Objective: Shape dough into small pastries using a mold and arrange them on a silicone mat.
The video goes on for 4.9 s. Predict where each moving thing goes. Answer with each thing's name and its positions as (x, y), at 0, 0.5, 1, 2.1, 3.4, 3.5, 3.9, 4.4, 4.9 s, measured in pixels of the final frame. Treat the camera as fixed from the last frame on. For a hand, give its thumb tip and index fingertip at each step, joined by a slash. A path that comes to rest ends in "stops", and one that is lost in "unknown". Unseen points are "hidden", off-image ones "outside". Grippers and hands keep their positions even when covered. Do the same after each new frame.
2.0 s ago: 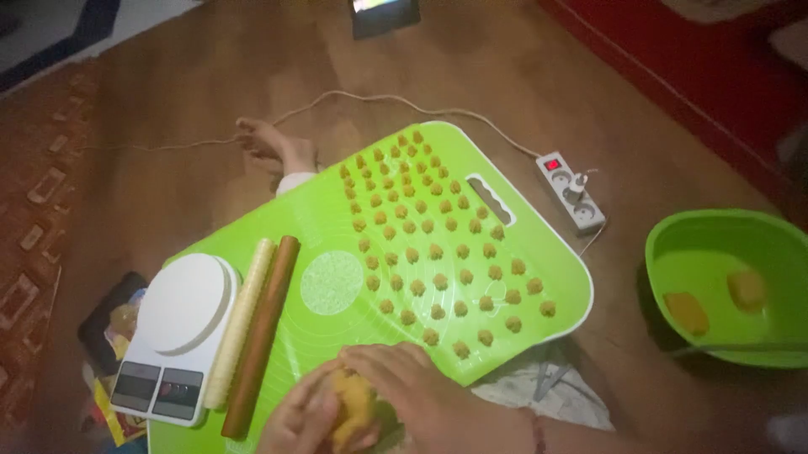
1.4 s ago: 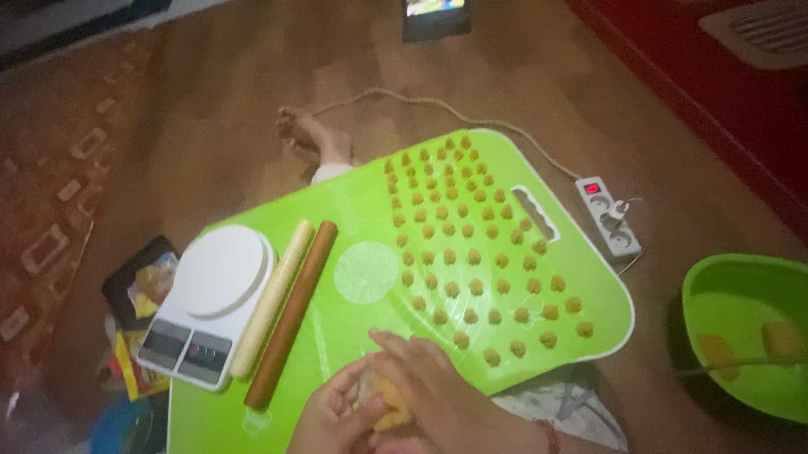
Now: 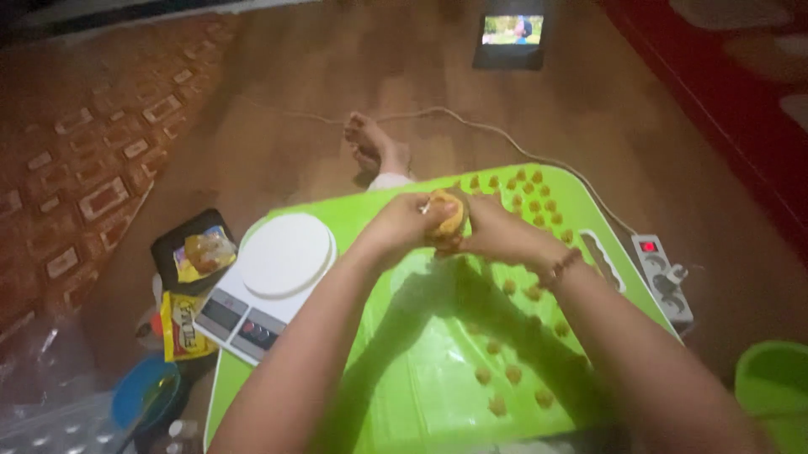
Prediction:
left hand: (458, 205)/(454, 208) (455, 199)/(441, 196) (452, 219)/(445, 216) (457, 214)/(440, 215) (456, 216)/(441, 209) (460, 209)/(443, 207) (459, 212)/(443, 205) (456, 223)/(442, 218) (445, 217)/(440, 214)
right hand: (439, 258)/(427, 210) (441, 224)/(449, 190) (451, 235)/(453, 207) (445, 229)/(457, 219) (444, 229)/(462, 214) (444, 231)/(462, 216) (454, 231)/(467, 217) (461, 227)/(454, 209) (460, 236)/(450, 201)

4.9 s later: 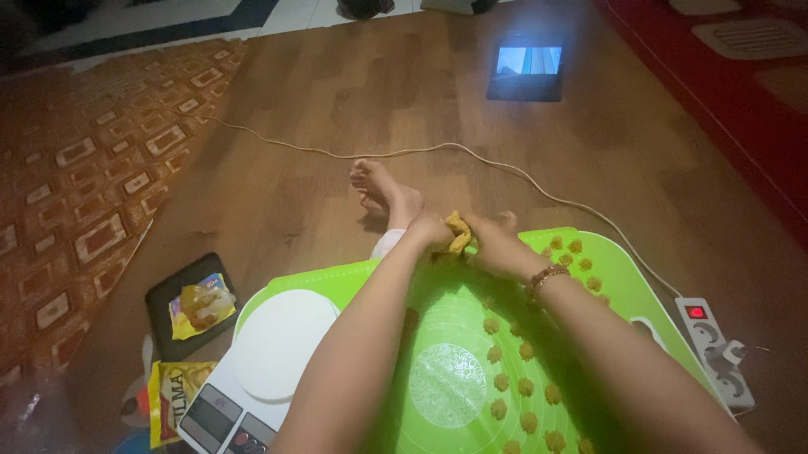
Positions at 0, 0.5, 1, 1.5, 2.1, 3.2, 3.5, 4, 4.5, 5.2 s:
metal pastry mold filled with yellow dough: (457, 235) (427, 226) (475, 324) (479, 333) (473, 329) (466, 315) (453, 311) (504, 361) (493, 366) (494, 348)
left hand: (449, 241)/(444, 237) (424, 241)/(437, 221) (479, 324)/(483, 305) (487, 341)/(488, 315) (477, 328)/(489, 309) (468, 311)/(477, 296) (458, 340)/(456, 283) (514, 384)/(521, 346) (511, 380)/(515, 345) (521, 372)/(518, 336)
right hand: (465, 263)/(455, 227) (460, 266)/(450, 242) (499, 327)/(493, 311) (491, 355)/(487, 342) (494, 360)/(483, 325) (375, 382)/(349, 306) (396, 374)/(358, 308) (522, 405)/(524, 335) (506, 407)/(506, 361) (523, 397)/(523, 324)

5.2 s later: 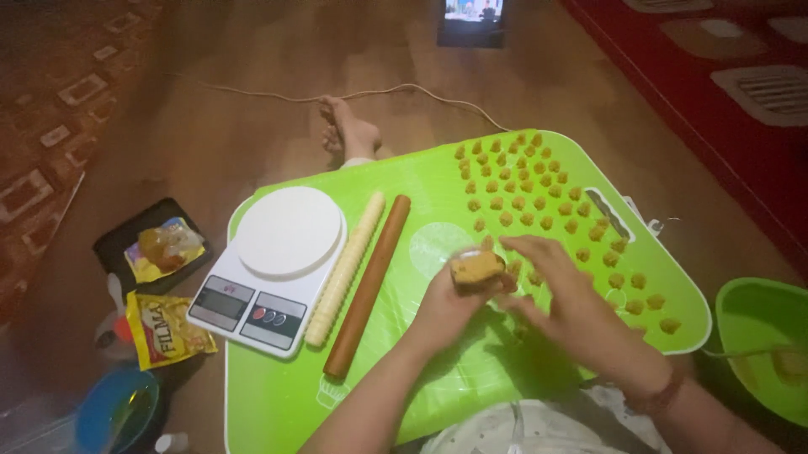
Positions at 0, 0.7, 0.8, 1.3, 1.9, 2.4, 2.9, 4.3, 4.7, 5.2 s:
metal pastry mold filled with yellow dough: (476, 269) (465, 255) (466, 255) (472, 260) (474, 260) (480, 264) (491, 281) (486, 267) (484, 271) (473, 273)
left hand: (504, 283)/(496, 257) (487, 264)/(472, 228) (487, 266)/(474, 228) (496, 272)/(486, 236) (495, 271)/(486, 240) (505, 276)/(493, 244) (523, 300)/(501, 243) (500, 281)/(490, 283) (490, 273)/(485, 282) (496, 276)/(491, 263)
right hand: (505, 307)/(501, 243) (474, 311)/(498, 297) (475, 314)/(479, 294) (484, 308)/(481, 286) (484, 314)/(492, 297) (495, 306)/(497, 301) (509, 287)/(514, 274) (492, 297)/(494, 272) (476, 298)/(522, 305) (462, 301)/(502, 306)

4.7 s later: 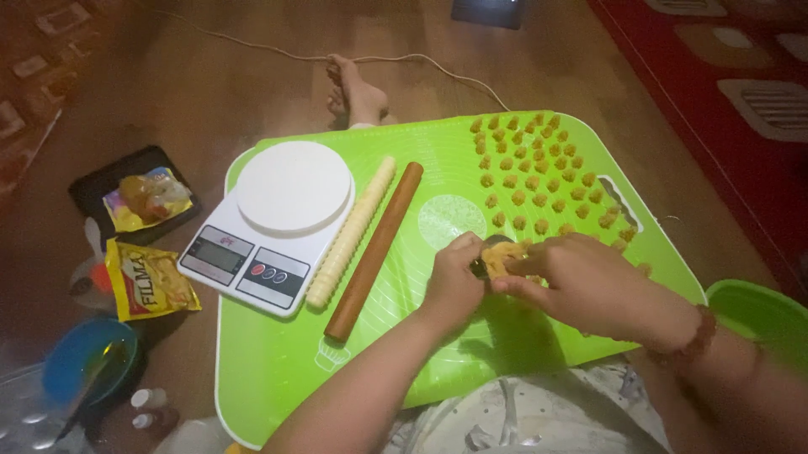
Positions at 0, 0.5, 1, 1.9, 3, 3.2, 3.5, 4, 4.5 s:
left hand: (506, 262)/(499, 272) (515, 266)/(508, 252) (509, 264)/(509, 255) (515, 281)/(514, 247) (527, 284)/(527, 253) (527, 285)/(527, 253) (527, 283)/(528, 253) (530, 285)/(532, 255) (528, 276)/(529, 251)
right hand: (493, 288)/(541, 299) (480, 290)/(517, 298) (474, 270)/(533, 313) (461, 250)/(509, 285) (475, 257)/(520, 304) (464, 245)/(484, 230) (465, 248)/(486, 235) (468, 250)/(489, 240) (461, 254)/(490, 249)

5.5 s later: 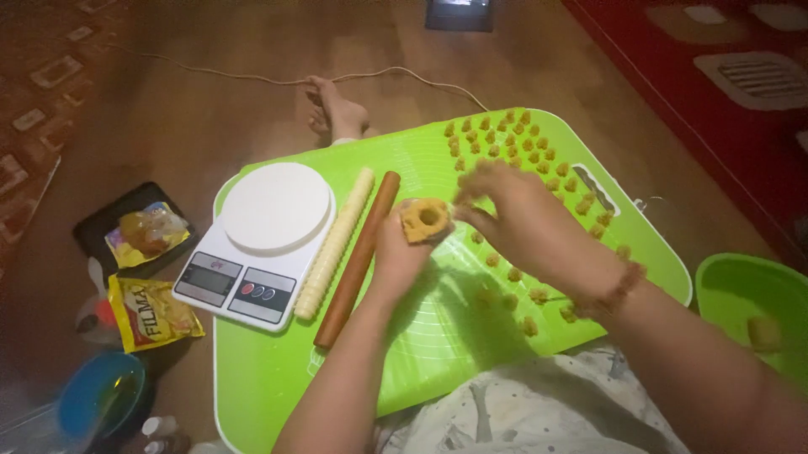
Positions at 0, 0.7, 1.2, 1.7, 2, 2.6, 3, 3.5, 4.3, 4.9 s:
metal pastry mold filled with yellow dough: (425, 221) (403, 209) (403, 210) (407, 216) (407, 213) (409, 215) (419, 218) (464, 248) (491, 266) (487, 270)
left hand: (458, 230)/(437, 216) (431, 220)/(391, 182) (427, 218)/(383, 178) (423, 214)/(377, 173) (436, 221)/(408, 190) (443, 227)/(422, 213) (449, 231)/(427, 212) (493, 265)/(480, 241) (518, 283)/(505, 255) (509, 281)/(501, 262)
right hand: (463, 213)/(458, 211) (482, 253)/(476, 257) (470, 246)/(470, 256) (450, 252)/(455, 265) (470, 300)/(468, 307) (489, 261)/(469, 260) (485, 280)/(475, 297) (482, 245)/(473, 244) (497, 299)/(515, 247) (497, 298)/(488, 265)

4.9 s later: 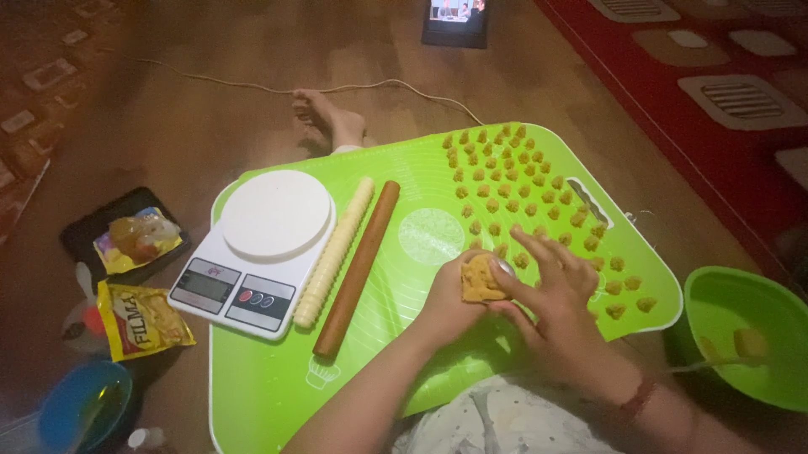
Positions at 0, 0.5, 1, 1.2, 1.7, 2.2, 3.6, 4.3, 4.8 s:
metal pastry mold filled with yellow dough: (485, 277) (483, 278) (486, 272) (482, 267) (478, 266) (482, 268) (484, 264) stops
left hand: (507, 289)/(498, 270) (517, 294)/(501, 272) (515, 295)/(503, 279) (508, 295)/(501, 263) (507, 295)/(504, 269) (506, 290)/(505, 271) (499, 277)/(509, 271) (508, 280)/(510, 271) (510, 285)/(514, 265)
right hand: (495, 305)/(486, 272) (496, 307)/(498, 291) (516, 306)/(500, 287) (516, 287)/(497, 293) (512, 296)/(493, 298) (503, 296)/(496, 298) (471, 288)/(499, 302) (476, 295)/(512, 302) (477, 290)/(520, 307)

